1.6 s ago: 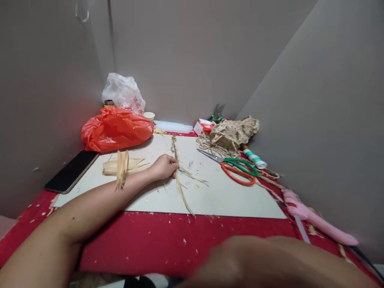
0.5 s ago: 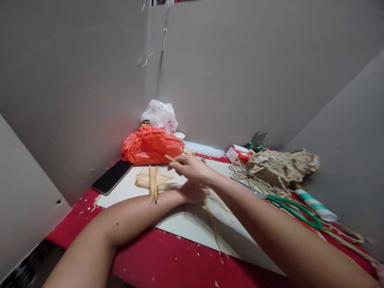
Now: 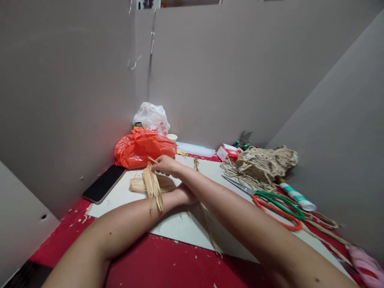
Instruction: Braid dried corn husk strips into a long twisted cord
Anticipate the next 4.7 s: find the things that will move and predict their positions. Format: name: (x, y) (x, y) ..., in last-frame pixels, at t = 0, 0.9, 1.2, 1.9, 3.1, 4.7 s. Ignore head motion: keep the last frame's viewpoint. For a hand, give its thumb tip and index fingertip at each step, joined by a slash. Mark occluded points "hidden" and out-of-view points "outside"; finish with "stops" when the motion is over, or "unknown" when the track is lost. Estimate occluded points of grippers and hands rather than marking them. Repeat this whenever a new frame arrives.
wide split corn husk: (152, 185) (218, 237) (215, 229) (209, 236) (219, 220) (156, 178)
right hand: (153, 169)/(157, 170) (218, 213)/(222, 210) (213, 204)/(215, 200) (208, 197)/(210, 204) (218, 190)/(219, 197) (173, 151)/(174, 164)

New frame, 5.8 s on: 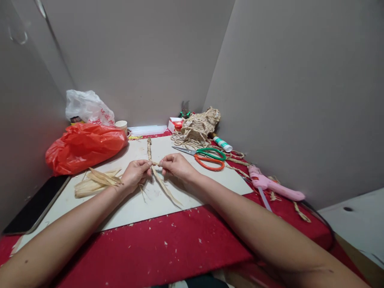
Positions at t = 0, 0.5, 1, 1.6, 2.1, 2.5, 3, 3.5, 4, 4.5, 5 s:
thin corn husk strip: (157, 165) (157, 165) (158, 168) (160, 183) (162, 198) (164, 212) (155, 216) (147, 208) (144, 213) (142, 209) (146, 184)
left hand: (155, 162)/(152, 167) (156, 163)/(155, 167) (155, 164)/(153, 167) (155, 166)/(155, 169) (155, 167)/(154, 170) (153, 163)/(153, 165) (154, 167)/(151, 166) (149, 167)/(154, 167) (154, 177)/(158, 174) (150, 166)/(152, 169) (154, 169)/(153, 173)
right hand: (159, 164)/(160, 168) (160, 166)/(160, 169) (158, 165)/(159, 160) (159, 169)/(160, 177) (153, 172)/(153, 174) (155, 153)/(158, 163) (149, 164)/(159, 172) (151, 168)/(152, 173) (151, 169)/(158, 171) (151, 168)/(154, 170) (154, 170)/(155, 172)

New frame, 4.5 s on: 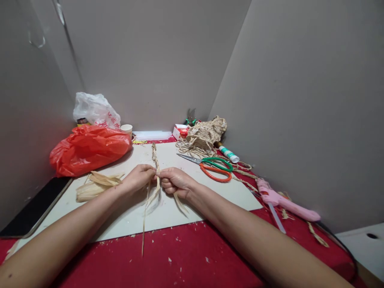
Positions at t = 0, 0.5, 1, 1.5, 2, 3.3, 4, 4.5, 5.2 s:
thin corn husk strip: (145, 218) (150, 191) (126, 200) (122, 194) (126, 187) hidden hidden hidden hidden
left hand: (156, 172)/(157, 176) (159, 176)/(158, 181) (157, 175)/(153, 173) (152, 181)/(150, 178) (135, 161)/(134, 160) (160, 176)/(158, 179) (161, 176)/(158, 181) (159, 179)/(158, 183) (163, 175)/(157, 180)
right hand: (156, 175)/(160, 178) (159, 177)/(161, 179) (161, 177)/(164, 179) (161, 175)/(166, 177) (162, 176)/(165, 178) (161, 175)/(165, 178) (160, 179)/(164, 185) (166, 179)/(167, 186) (156, 191)/(159, 196)

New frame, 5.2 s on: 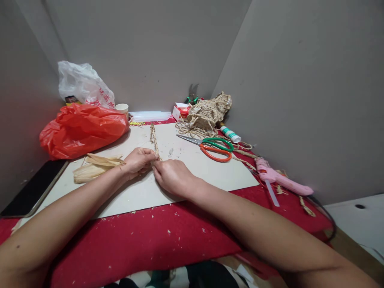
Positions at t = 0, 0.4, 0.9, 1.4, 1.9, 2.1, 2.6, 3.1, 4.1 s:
braided corn husk cord: (156, 147) (156, 147) (156, 147) (155, 146) (155, 141) (154, 139) (158, 147) stops
thin corn husk strip: hidden hidden hidden hidden hidden hidden hidden (186, 197) (186, 189)
left hand: (161, 156)/(156, 160) (161, 153)/(156, 157) (159, 157)/(156, 161) (153, 156)/(154, 151) (156, 159)/(161, 151) (156, 167)/(162, 151) (155, 151)/(156, 146) (158, 156)/(158, 161) (160, 161)/(159, 165)
right hand: (155, 171)/(157, 177) (167, 140)/(168, 149) (155, 153)/(165, 164) (156, 154)/(167, 161) (157, 156)/(163, 160) (155, 157)/(165, 160) (158, 155)/(161, 158) (159, 158)/(164, 164) (161, 164)/(166, 169)

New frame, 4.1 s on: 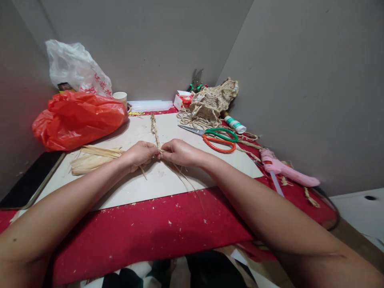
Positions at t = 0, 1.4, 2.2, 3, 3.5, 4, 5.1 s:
thin corn husk strip: (187, 181) (190, 187) (188, 188) (188, 188) (189, 190) (175, 194) (196, 171)
left hand: (160, 152)/(159, 157) (161, 150)/(158, 155) (157, 154)/(152, 162) (160, 143)/(159, 151) (162, 148)/(160, 155) (157, 148)/(151, 151) (159, 149)/(153, 154)
right hand: (161, 156)/(167, 161) (162, 137)/(164, 149) (159, 152)/(162, 158) (159, 148)/(163, 153) (159, 152)/(162, 159) (170, 140)/(175, 149) (168, 154)/(166, 155)

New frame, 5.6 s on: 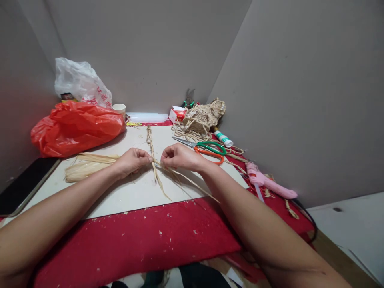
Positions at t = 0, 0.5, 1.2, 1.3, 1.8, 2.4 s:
thin corn husk strip: (190, 180) (192, 180) (190, 183) (190, 183) (179, 188) (177, 187)
right hand: (165, 164)/(164, 166) (164, 166)/(164, 168) (163, 166)/(164, 168) (163, 164)/(164, 167) (157, 167)/(157, 168) (159, 166)/(162, 172)

